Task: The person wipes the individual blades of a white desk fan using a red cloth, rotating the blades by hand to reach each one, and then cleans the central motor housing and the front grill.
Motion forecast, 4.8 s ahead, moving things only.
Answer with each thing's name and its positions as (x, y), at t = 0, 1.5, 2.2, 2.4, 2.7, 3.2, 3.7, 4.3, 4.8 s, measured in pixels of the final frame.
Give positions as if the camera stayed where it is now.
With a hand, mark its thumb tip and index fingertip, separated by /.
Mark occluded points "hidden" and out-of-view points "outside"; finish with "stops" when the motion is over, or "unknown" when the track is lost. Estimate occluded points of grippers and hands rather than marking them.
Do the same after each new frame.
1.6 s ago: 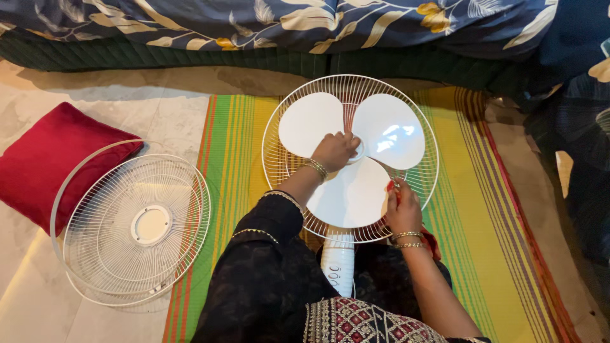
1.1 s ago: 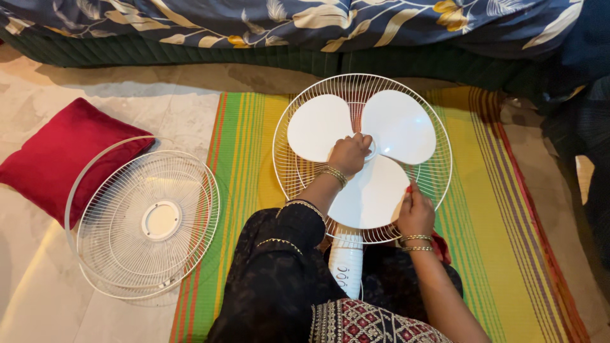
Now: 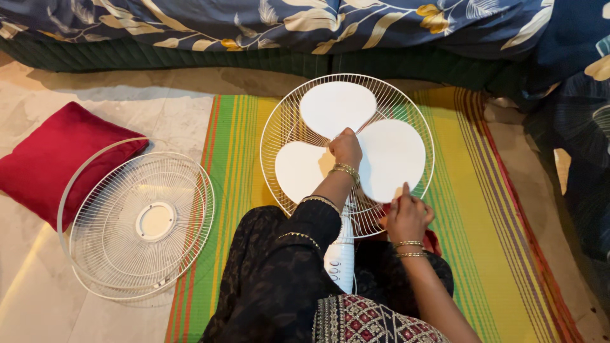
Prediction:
red cloth: (427, 238) (392, 178) (395, 215) (396, 218) (393, 220) (392, 222) (392, 223) (388, 230) (383, 217)
left hand: (349, 143)/(341, 137) (357, 139)/(341, 157) (358, 138)/(341, 154) (359, 137)/(341, 153) (358, 136)/(341, 153) (357, 135)/(341, 154) (354, 132)/(345, 151) (357, 133)/(352, 161) (349, 136)/(351, 164)
right hand: (393, 202)/(406, 184) (374, 156)/(374, 145) (349, 191)/(345, 186) (346, 201)/(340, 196) (340, 214)/(336, 213) (336, 228)/(339, 226) (338, 229)/(341, 226) (366, 229)/(359, 226) (398, 213)/(396, 207)

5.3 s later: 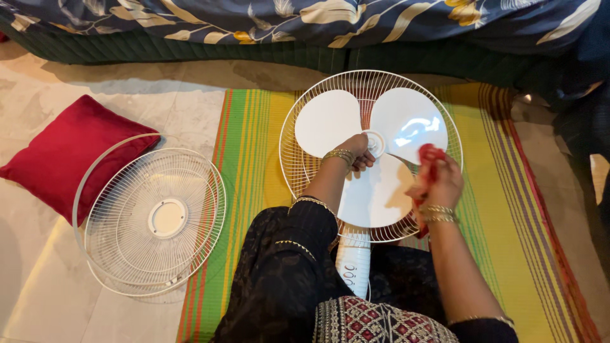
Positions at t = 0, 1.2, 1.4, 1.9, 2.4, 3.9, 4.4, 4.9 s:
red cloth: (429, 167) (403, 203) (402, 214) (427, 197) (426, 179) (443, 166) (436, 173) (430, 177)
left hand: (365, 133)/(372, 161) (372, 136)/(367, 160) (371, 135)/(366, 160) (391, 164)/(377, 174) (378, 152)/(380, 140) (380, 145)/(378, 132) (379, 143)/(374, 130) (379, 142)/(372, 128)
right hand: (440, 157)/(439, 149) (398, 189)/(409, 192) (397, 200)/(410, 208) (432, 171)/(440, 172) (418, 127)/(427, 125) (439, 161)/(456, 160) (435, 165)/(446, 172) (418, 170)/(427, 180)

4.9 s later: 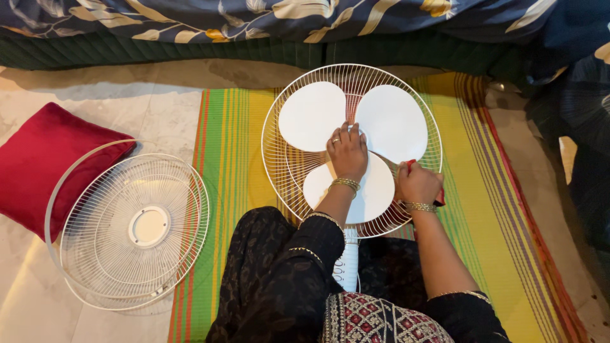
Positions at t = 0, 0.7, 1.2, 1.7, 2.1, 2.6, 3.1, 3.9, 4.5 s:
white three-blade desk fan: (352, 150) (352, 152) (354, 150) (353, 151) (353, 147) (358, 153) (359, 149) (355, 136) (347, 112)
red cloth: (414, 170) (375, 153) (417, 192) (418, 207) (429, 225) (413, 235) (407, 232) (415, 212) (397, 200)
left hand: (363, 137)/(356, 124) (361, 138)/(355, 126) (362, 138)/(360, 126) (363, 138)/(360, 126) (363, 136)/(360, 123) (374, 172)/(362, 146) (349, 238)/(348, 213) (353, 202)/(337, 178) (353, 173)/(347, 170)
right hand: (402, 163)/(411, 173) (376, 142)/(367, 155) (366, 153)/(369, 159) (369, 164)/(378, 173) (375, 187)/(384, 200) (356, 239)/(368, 232) (367, 237)/(365, 224) (371, 206)/(371, 201) (380, 179)/(379, 176)

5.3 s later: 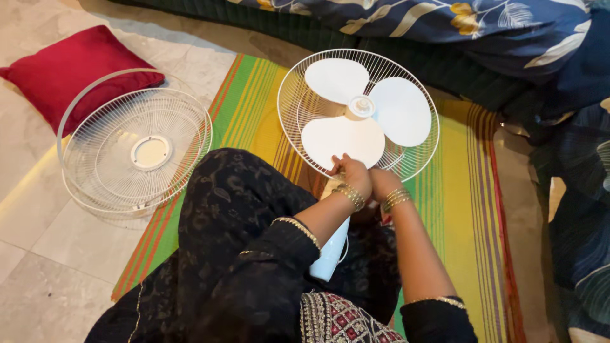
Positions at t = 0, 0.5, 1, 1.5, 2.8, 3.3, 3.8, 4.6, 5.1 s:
white three-blade desk fan: (358, 115) (361, 122) (369, 124) (363, 142) (364, 131) (367, 140) (365, 143) (366, 131) (367, 136)
red cloth: (384, 212) (398, 217) (364, 194) (357, 204) (467, 199) (444, 193) (453, 183) (468, 194) (466, 156)
left hand: (350, 188)/(348, 162) (341, 194)/(342, 166) (339, 194)/(341, 167) (333, 208)/(333, 197) (316, 201)/(325, 191) (292, 138)/(284, 123) (298, 166)/(295, 146) (298, 149)/(289, 120) (331, 144)/(324, 128)
right hand: (369, 193)/(367, 183) (360, 192)/(362, 189) (361, 197)/(366, 197) (347, 214)/(359, 211) (459, 185)/(477, 181) (428, 186)/(441, 180) (436, 178)/(441, 181) (460, 178)/(481, 189) (468, 152)/(485, 156)

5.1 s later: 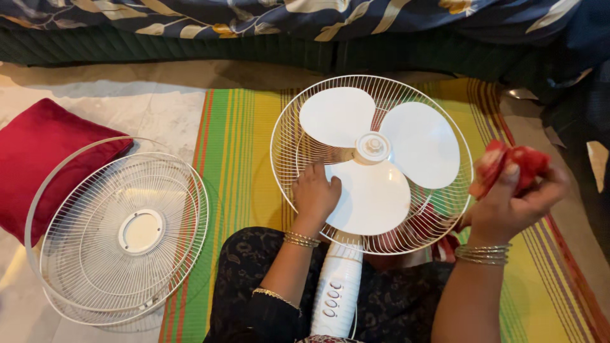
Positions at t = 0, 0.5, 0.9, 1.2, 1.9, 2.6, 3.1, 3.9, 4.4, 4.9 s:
red cloth: (507, 170) (415, 166) (411, 161) (406, 161) (413, 164) (447, 166) (455, 171) (459, 175) (459, 175) (445, 172)
left hand: (333, 179)/(320, 161) (342, 185)/(341, 181) (341, 186)/(344, 171) (350, 190)/(342, 168) (351, 189)/(344, 173) (353, 189)/(347, 192) (371, 209)/(359, 196) (392, 247)/(390, 214) (403, 255)/(402, 219) (406, 244)/(415, 218)
right hand: (510, 165)/(532, 166) (413, 165)/(419, 160) (394, 179)/(402, 154) (398, 179)/(399, 151) (408, 175)/(417, 150) (436, 175)/(459, 160) (442, 179)/(471, 169) (443, 181)/(476, 175) (442, 180)/(475, 175) (428, 176)/(457, 167)

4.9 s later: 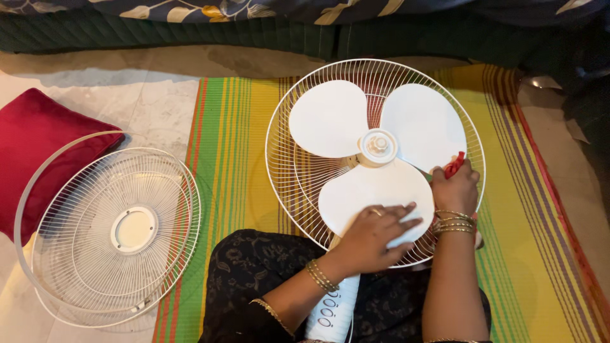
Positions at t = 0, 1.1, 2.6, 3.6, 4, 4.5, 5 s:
white three-blade desk fan: (376, 158) (374, 157) (379, 157) (378, 160) (373, 154) (375, 146) (371, 148)
red cloth: (454, 166) (424, 159) (452, 154) (477, 152) (472, 150) (470, 140) (469, 137)
left hand: (408, 247)/(420, 220) (326, 182)/(325, 158) (345, 190)/(338, 193) (389, 234)/(369, 236) (395, 229)/(376, 234) (378, 164)/(405, 151) (385, 151)/(392, 141)
right hand: (435, 169)/(467, 160) (425, 160)/(420, 158) (453, 158)/(447, 148) (480, 157)/(474, 146) (479, 155)/(473, 139) (474, 146)/(472, 132) (473, 140)/(471, 127)

